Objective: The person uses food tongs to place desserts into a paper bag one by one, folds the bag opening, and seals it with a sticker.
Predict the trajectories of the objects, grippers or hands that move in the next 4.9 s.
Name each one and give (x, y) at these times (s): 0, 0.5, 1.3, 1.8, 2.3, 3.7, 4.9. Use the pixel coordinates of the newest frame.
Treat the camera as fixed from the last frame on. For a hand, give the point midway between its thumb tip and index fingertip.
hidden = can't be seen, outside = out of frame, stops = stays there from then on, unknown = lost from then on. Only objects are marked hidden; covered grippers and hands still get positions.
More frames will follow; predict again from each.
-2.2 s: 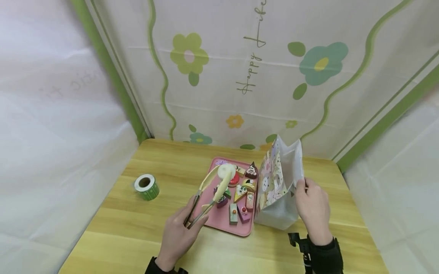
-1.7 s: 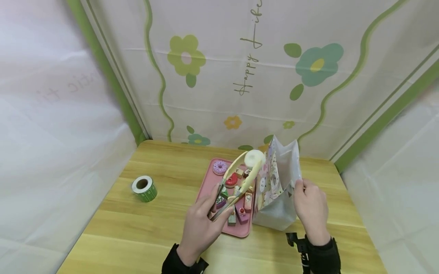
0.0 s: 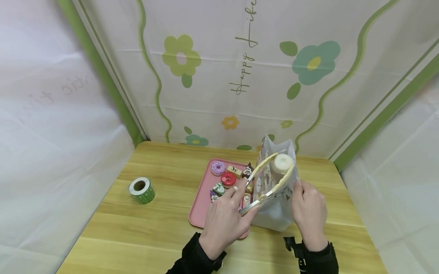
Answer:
cream-tipped metal food tongs: (265, 184) (264, 183) (202, 186) (199, 211) (205, 217) (202, 215) (198, 208)
purple triangular cake slice: (214, 196) (214, 196) (214, 196) (214, 196) (214, 196) (206, 200) (201, 187)
left hand: (254, 196) (252, 196) (196, 197) (193, 221) (199, 229) (197, 225) (193, 219)

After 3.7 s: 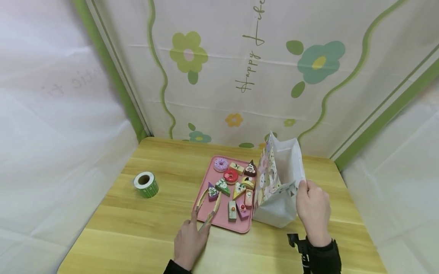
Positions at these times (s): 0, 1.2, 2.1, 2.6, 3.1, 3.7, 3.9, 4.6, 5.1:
cream-tipped metal food tongs: (206, 210) (202, 202) (212, 189) (226, 181) (254, 172) (265, 176) (267, 176) (271, 176) (267, 175)
purple triangular cake slice: (213, 193) (209, 180) (221, 162) (237, 154) (270, 146) (282, 152) (284, 154) (287, 156) hidden
left hand: (201, 219) (197, 213) (206, 200) (220, 192) (245, 185) (257, 185) (259, 186) (260, 186) (254, 184)

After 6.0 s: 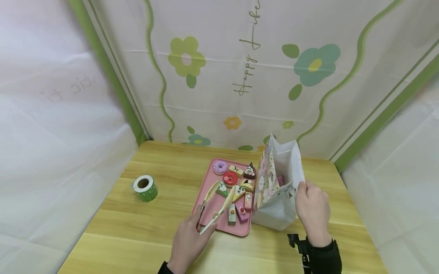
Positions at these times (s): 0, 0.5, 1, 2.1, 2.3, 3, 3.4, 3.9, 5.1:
cream-tipped metal food tongs: (215, 206) (221, 223) (216, 220) (213, 217) (213, 216) (212, 212) (208, 206) (208, 206) (208, 191)
pale green rectangular cake with orange topping: (232, 214) (232, 214) (227, 208) (222, 204) (220, 203) (218, 199) (215, 194) (218, 192) (218, 169)
left hand: (209, 217) (213, 234) (208, 231) (206, 231) (206, 229) (206, 224) (201, 220) (202, 219) (202, 202)

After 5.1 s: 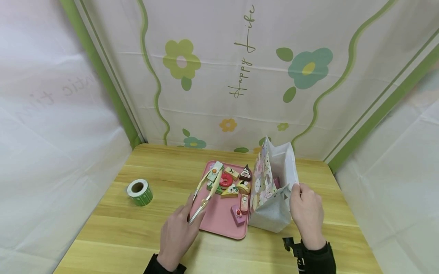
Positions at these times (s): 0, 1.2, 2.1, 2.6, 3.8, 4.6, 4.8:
cream-tipped metal food tongs: (204, 194) (247, 181) (265, 178) (273, 177) (260, 177) (209, 189) (205, 197)
pale green rectangular cake with orange topping: (215, 172) (266, 157) (283, 156) (286, 160) hidden hidden hidden
left hand: (198, 205) (239, 191) (258, 185) (262, 186) (247, 187) (201, 198) (197, 204)

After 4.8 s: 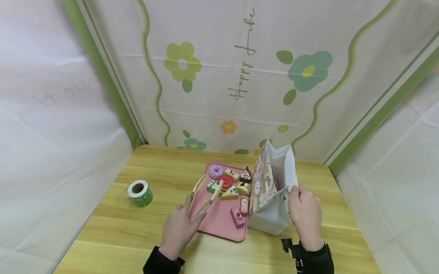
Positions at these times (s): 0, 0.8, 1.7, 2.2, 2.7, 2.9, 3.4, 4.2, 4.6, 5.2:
cream-tipped metal food tongs: (204, 198) (204, 202) (208, 200) (204, 201) (206, 199) (207, 199) (206, 199) (204, 193) (205, 189) (206, 189)
green triangular cake slice: (213, 187) (213, 187) (213, 187) (213, 187) (213, 187) (213, 187) (211, 184) (212, 176) (214, 170) (215, 167)
left hand: (196, 206) (196, 209) (199, 207) (197, 208) (198, 206) (199, 206) (199, 206) (197, 202) (197, 198) (198, 196)

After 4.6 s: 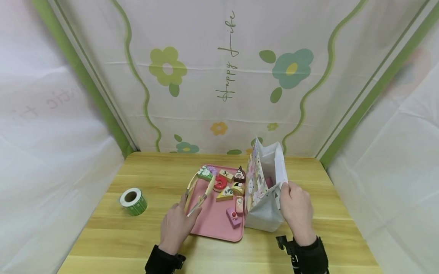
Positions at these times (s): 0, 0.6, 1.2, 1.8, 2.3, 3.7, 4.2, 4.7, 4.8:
cream-tipped metal food tongs: (199, 193) (200, 192) (199, 192) (200, 191) (204, 188) (242, 180) (255, 178) stops
green triangular cake slice: (205, 173) (206, 170) (205, 170) (207, 167) (211, 162) (254, 154) (270, 154) (272, 162) (267, 173)
left hand: (192, 202) (192, 200) (191, 201) (193, 199) (196, 196) (232, 190) (245, 187) stops

